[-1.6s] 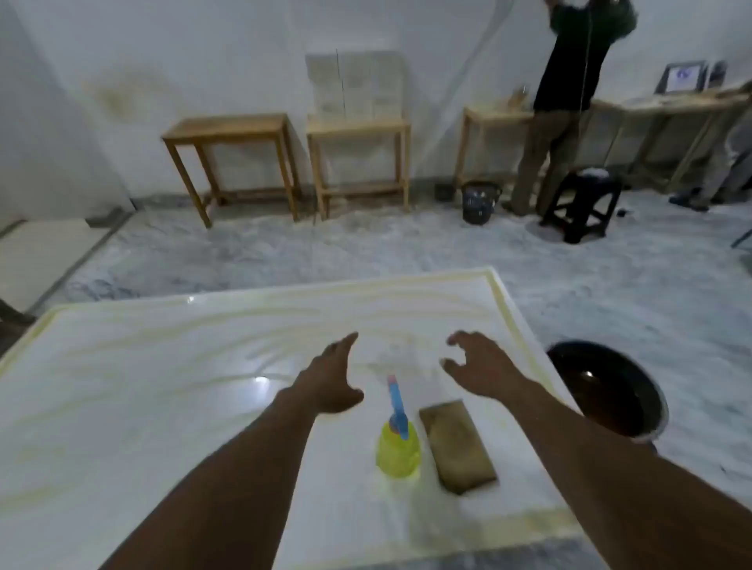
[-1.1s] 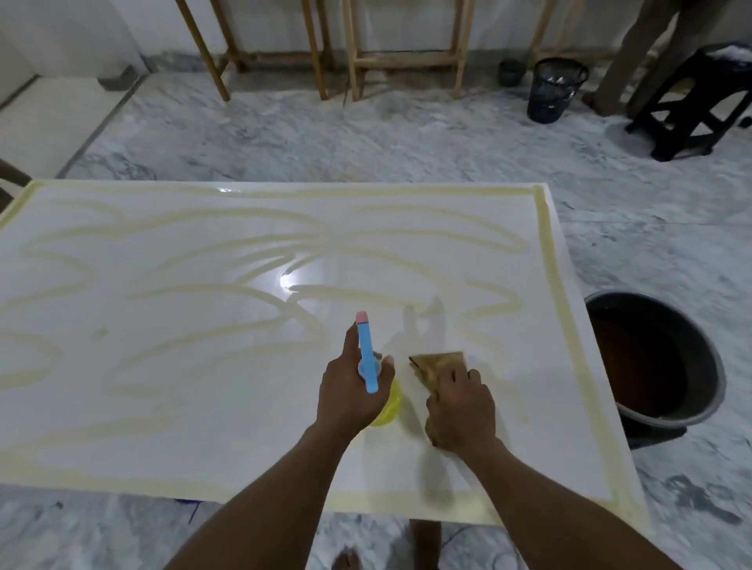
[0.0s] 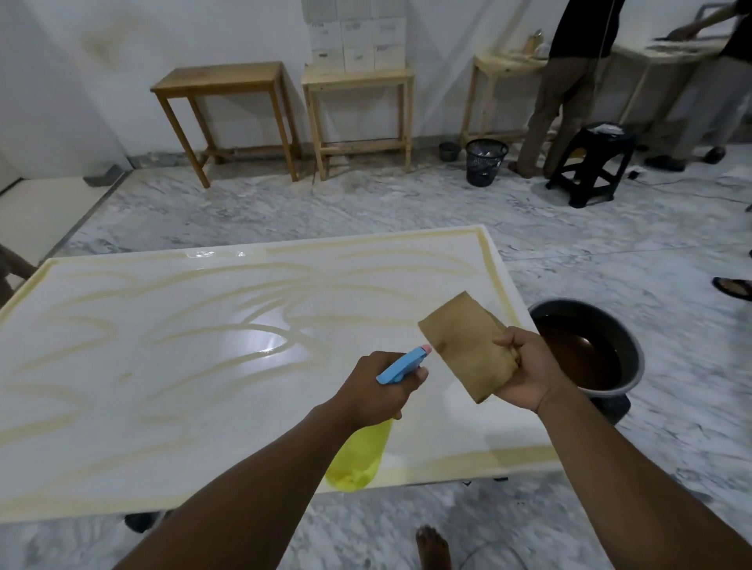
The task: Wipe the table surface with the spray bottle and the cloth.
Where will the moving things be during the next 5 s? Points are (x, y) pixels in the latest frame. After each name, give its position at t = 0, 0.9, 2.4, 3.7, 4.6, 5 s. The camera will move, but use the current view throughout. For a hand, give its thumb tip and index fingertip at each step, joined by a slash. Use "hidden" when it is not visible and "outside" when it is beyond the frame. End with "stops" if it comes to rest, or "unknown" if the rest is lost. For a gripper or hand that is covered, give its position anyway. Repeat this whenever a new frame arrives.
yellow spray bottle with blue trigger: (367, 433) (375, 410) (418, 329) (393, 297) (394, 362) (373, 432)
folded brown cloth: (469, 346) (488, 376) (466, 300) (447, 237) (434, 367) (447, 374)
left hand: (421, 368)/(412, 377) (430, 334)/(433, 346) (429, 284)/(420, 301) (399, 261)/(400, 272) (396, 304)/(400, 294) (377, 350)/(378, 338)
right hand: (494, 345)/(473, 324) (493, 359)/(478, 354) (456, 305)/(444, 291) (442, 240)/(430, 231) (423, 382)/(402, 359) (453, 354)/(438, 362)

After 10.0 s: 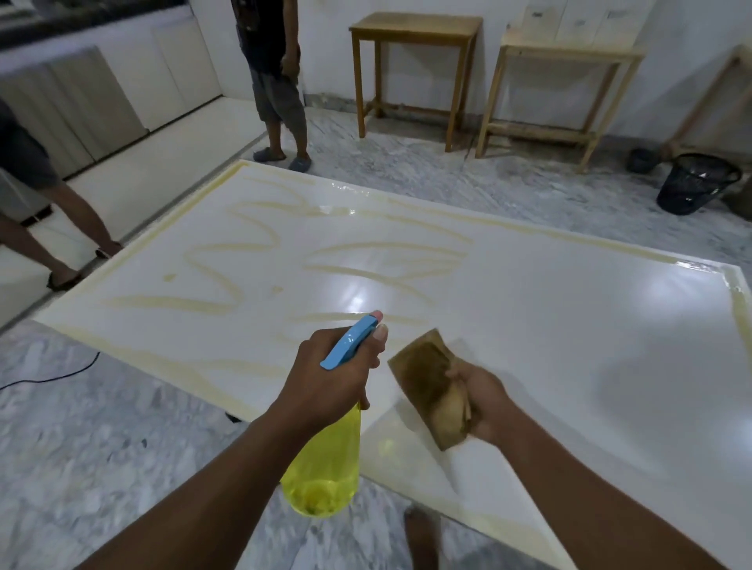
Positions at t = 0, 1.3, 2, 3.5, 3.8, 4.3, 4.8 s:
yellow spray bottle with blue trigger: (329, 437) (355, 282) (225, 388) (242, 325) (169, 361) (255, 224) (266, 225)
folded brown cloth: (431, 388) (440, 277) (365, 382) (344, 333) (279, 386) (385, 187) (380, 213)
left hand: (384, 323)/(390, 314) (392, 222)/(395, 216) (282, 290)/(292, 281) (283, 255)/(286, 243) (224, 274)/(227, 265) (289, 176)/(294, 170) (294, 181)/(304, 184)
right hand: (436, 377)/(426, 368) (436, 286)/(420, 272) (374, 367)/(361, 366) (333, 353)/(313, 333) (297, 372)/(275, 360) (383, 182)/(373, 181) (375, 221)/(362, 213)

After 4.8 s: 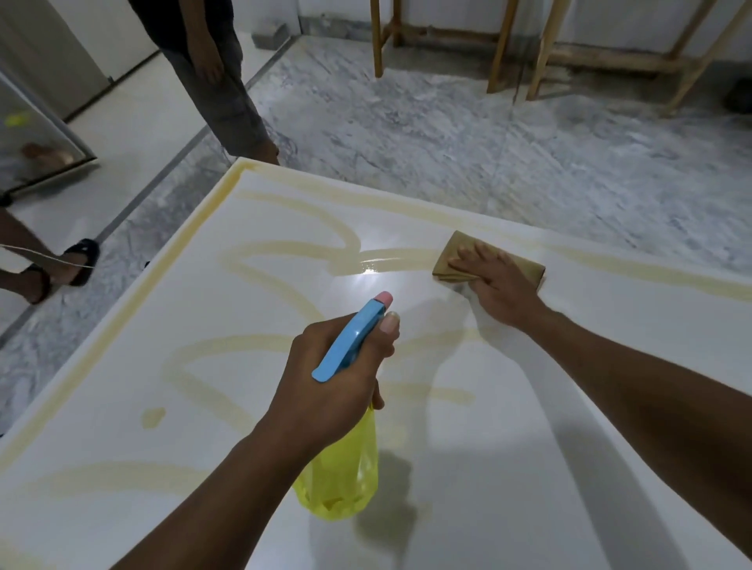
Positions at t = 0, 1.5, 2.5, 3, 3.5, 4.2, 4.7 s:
yellow spray bottle with blue trigger: (342, 440) (225, 425) outside outside (120, 418) outside outside
folded brown cloth: (484, 263) (427, 222) (278, 546) (297, 491) (363, 217) (260, 441) outside
left hand: (392, 317)/(401, 298) (289, 286)/(290, 270) outside outside (183, 298)/(201, 314) outside outside
right hand: (476, 277)/(451, 260) (432, 227)/(413, 222) outside/(242, 527) (313, 474)/(299, 469) (366, 222)/(346, 216) (237, 474)/(228, 431) outside

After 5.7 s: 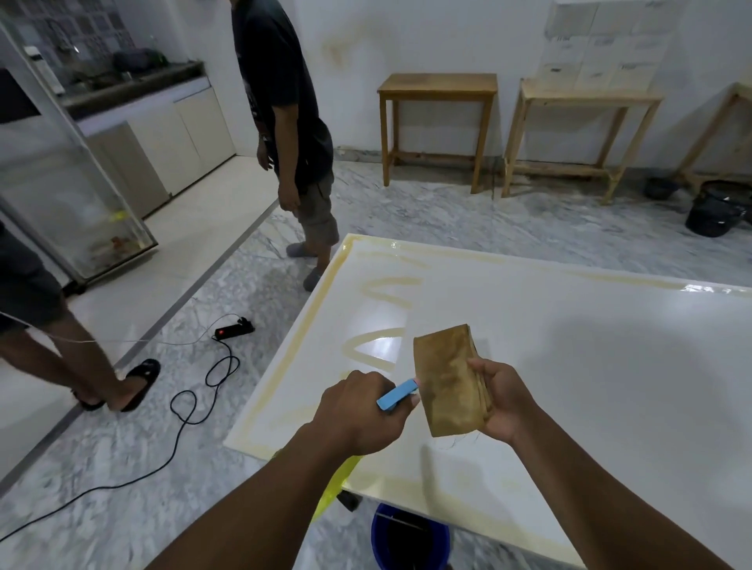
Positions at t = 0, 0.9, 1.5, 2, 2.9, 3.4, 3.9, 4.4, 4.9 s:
yellow spray bottle with blue trigger: (344, 465) (363, 302) (336, 342) (218, 461) (287, 283) (270, 308) (174, 411) (234, 319) (259, 281)
folded brown cloth: (450, 381) (406, 261) (401, 307) (366, 430) (379, 241) (370, 292) (323, 404) (358, 299) (365, 256)
left hand: (416, 387)/(383, 413) (379, 252)/(373, 270) (357, 284)/(352, 303) (276, 370)/(275, 365) (319, 237)/(318, 252) (305, 261)/(307, 268) (225, 334)/(229, 348) (271, 263)/(271, 280) (285, 237)/(282, 261)
right hand: (467, 366)/(443, 365) (403, 261)/(397, 258) (392, 314)/(384, 303) (351, 434)/(340, 422) (385, 243)/(371, 234) (360, 300)/(353, 288) (307, 419)/(301, 401) (361, 286)/(359, 291) (354, 261)/(350, 253)

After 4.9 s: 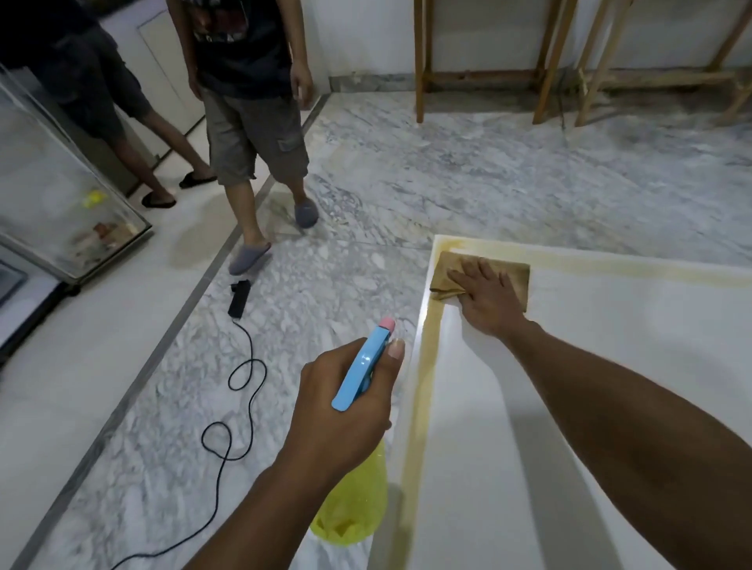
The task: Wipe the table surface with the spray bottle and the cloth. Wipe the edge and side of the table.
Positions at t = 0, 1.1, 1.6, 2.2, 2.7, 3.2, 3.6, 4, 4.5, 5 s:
yellow spray bottle with blue trigger: (354, 468) outside outside outside outside (107, 536) (146, 479) (189, 436) (239, 328) (254, 308)
folded brown cloth: (479, 281) outside outside outside (343, 521) (344, 520) (464, 513) (426, 435) (418, 373) (447, 342)
left hand: (399, 342)/(384, 380) outside outside outside (214, 482)/(187, 511) (230, 480)/(199, 501) (270, 412)/(258, 438) (298, 368)/(275, 385) (335, 289)/(300, 302) (344, 273)/(320, 291)
right hand: (463, 293)/(449, 275) outside outside outside (348, 519)/(356, 480) (353, 519)/(360, 470) (405, 513)/(431, 398) (358, 398)/(383, 378) (400, 367)/(391, 364) (446, 303)/(453, 297)

